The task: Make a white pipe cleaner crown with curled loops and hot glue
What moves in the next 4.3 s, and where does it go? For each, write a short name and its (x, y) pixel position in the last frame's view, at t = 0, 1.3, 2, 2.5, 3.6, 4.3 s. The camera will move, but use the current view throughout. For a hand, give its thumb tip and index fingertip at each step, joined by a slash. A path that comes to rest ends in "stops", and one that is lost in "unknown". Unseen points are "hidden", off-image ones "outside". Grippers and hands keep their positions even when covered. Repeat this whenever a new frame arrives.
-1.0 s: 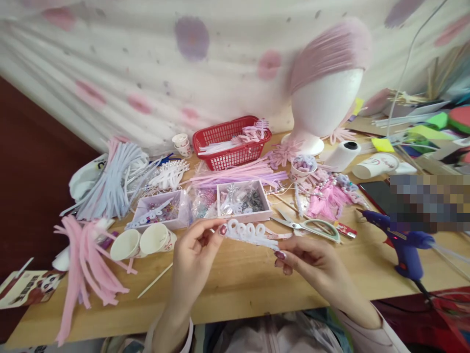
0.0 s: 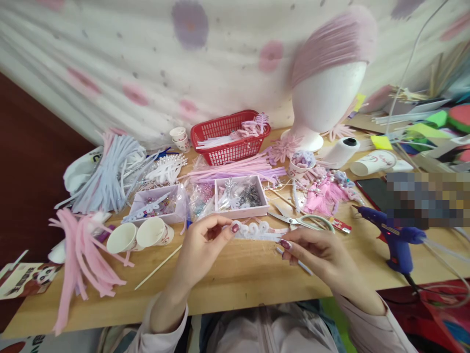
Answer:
white pipe cleaner piece with curled loops: (257, 232) (255, 241) (264, 226) (264, 234) (262, 246) (263, 242)
left hand: (235, 226)/(235, 230) (248, 243)/(247, 236) (256, 255)/(267, 265) (252, 253)/(252, 222) (252, 266)/(258, 230) (254, 264)/(259, 229)
right hand: (284, 243)/(278, 248) (259, 238)/(264, 248) (275, 213)/(276, 219) (273, 224)/(270, 229) (267, 233)/(266, 237) (267, 230)/(265, 233)

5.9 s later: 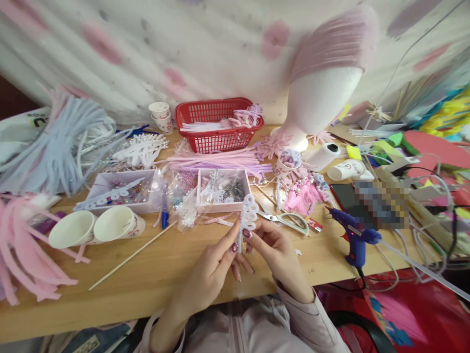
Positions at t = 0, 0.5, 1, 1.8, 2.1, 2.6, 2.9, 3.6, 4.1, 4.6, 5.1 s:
white pipe cleaner piece with curled loops: (245, 220) (242, 216) (236, 217) (220, 231) (205, 236) (203, 223) (217, 225) (246, 234) (246, 231) (250, 226) (259, 232)
blue hot glue gun: (356, 233) (356, 233) (356, 233) (356, 233) (356, 233) (356, 233) (356, 233) (356, 233) (356, 233) (356, 233) (391, 271)
left hand: (238, 245)/(242, 221) (234, 241)/(233, 216) (232, 237)/(225, 217) (234, 243)/(238, 244) (220, 251)/(215, 263) (214, 232)/(211, 246) (232, 239)/(231, 245) (255, 249)/(253, 250) (258, 254)/(250, 248) (260, 250)/(251, 244) (272, 261)/(260, 255)
right hand: (245, 232)/(244, 237) (243, 228)/(242, 233) (238, 236)/(234, 250) (242, 266)/(237, 254) (228, 270)/(218, 267) (228, 259)/(221, 250) (242, 253)/(235, 250) (263, 246)/(256, 250) (260, 240)/(255, 245) (356, 253)/(376, 264) (356, 260)/(356, 260)

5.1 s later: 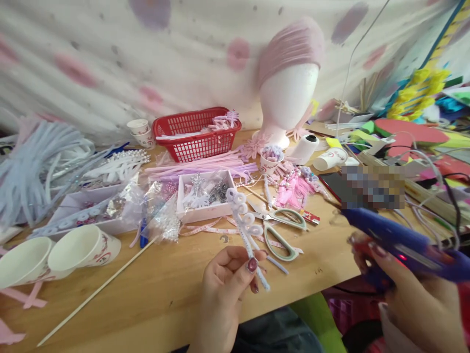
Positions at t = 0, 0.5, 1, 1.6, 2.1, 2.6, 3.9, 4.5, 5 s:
white pipe cleaner piece with curled loops: (245, 227) (257, 230) (258, 232) (260, 229) (259, 226) (263, 223) (258, 225) (240, 235) (239, 237)
blue hot glue gun: (400, 248) (349, 297) (348, 294) (356, 302) (359, 306) (360, 299) (347, 294) (362, 279) (365, 280)
left hand: (262, 258)/(251, 255) (276, 270)/(264, 266) (276, 270)/(265, 267) (278, 270)/(266, 266) (275, 268)/(264, 263) (272, 259)/(264, 259) (242, 260)/(243, 246) (233, 262)/(232, 251) (238, 270)/(239, 257)
right hand: (360, 243)/(361, 245) (321, 301)/(310, 305) (314, 290)/(314, 303) (318, 301)/(309, 298) (321, 305)/(315, 307) (344, 310)/(319, 309) (337, 297)/(303, 296) (351, 277)/(323, 273) (358, 277)/(328, 277)

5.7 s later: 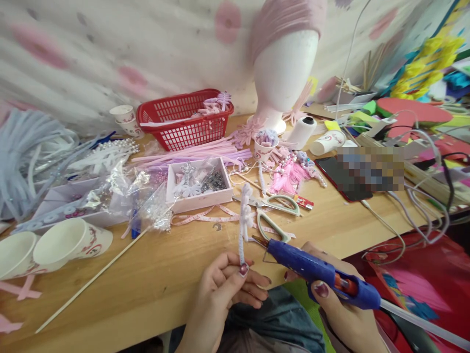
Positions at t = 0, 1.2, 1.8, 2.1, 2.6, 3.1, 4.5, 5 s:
white pipe cleaner piece with curled loops: (245, 219) (255, 216) (251, 213) (251, 211) (252, 212) (251, 210) (238, 206) (244, 211)
blue hot glue gun: (323, 275) (324, 274) (322, 278) (321, 276) (321, 274) (320, 277) (347, 199) (347, 199)
left hand: (255, 262)/(249, 268) (267, 266)/(260, 281) (263, 264)/(258, 280) (263, 262)/(257, 278) (262, 263)/(259, 273) (261, 262)/(258, 276) (245, 250)/(245, 265) (248, 254)/(246, 270)
right hand: (311, 280)/(293, 284) (303, 274)/(299, 284) (303, 283)/(303, 292) (305, 284)/(301, 291) (304, 278)/(297, 283) (302, 283)/(302, 291) unknown

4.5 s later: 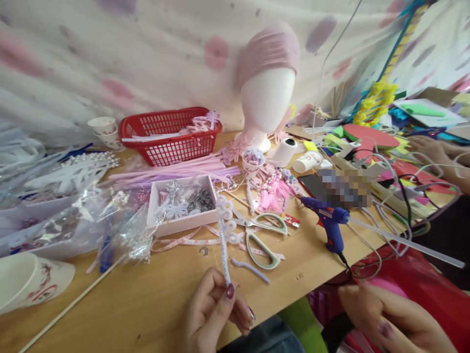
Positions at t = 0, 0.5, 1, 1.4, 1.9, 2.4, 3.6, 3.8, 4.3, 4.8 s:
white pipe cleaner piece with curled loops: (226, 229) (232, 234) (236, 235) (243, 235) (245, 237) (236, 239) (235, 241) (232, 239) (198, 225) (181, 187)
left hand: (233, 283)/(233, 298) (237, 287)/(235, 305) (236, 289)/(235, 308) (235, 286)/(234, 307) (235, 288)/(235, 312) (231, 293)/(233, 311) (243, 322)/(237, 338) (240, 318)/(235, 334) (213, 293)/(212, 302) (206, 243)/(203, 253)

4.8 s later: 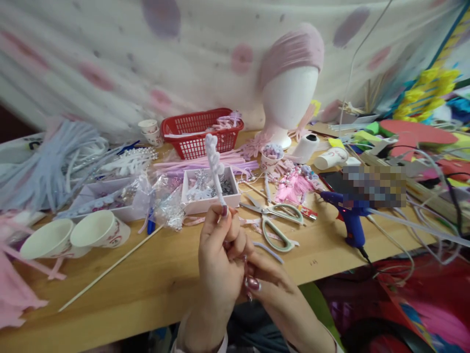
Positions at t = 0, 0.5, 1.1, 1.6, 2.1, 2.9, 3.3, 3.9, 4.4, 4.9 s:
white pipe cleaner piece with curled loops: (214, 165) (185, 173) (210, 176) (228, 176) (242, 186) (264, 203) (262, 204) (261, 204) (263, 209) (262, 213)
left hand: (231, 208)/(229, 216) (209, 211)/(202, 216) (229, 213)/(223, 217) (236, 219)/(234, 221) unknown
right hand: (249, 280)/(236, 267) (272, 244)/(269, 252) (247, 235)/(247, 217) (308, 212)/(306, 223) (265, 263)/(240, 240) (277, 215)/(273, 234) (264, 223)/(261, 239) (256, 230)/(255, 245) (258, 232)/(258, 249) (256, 233)/(258, 251)

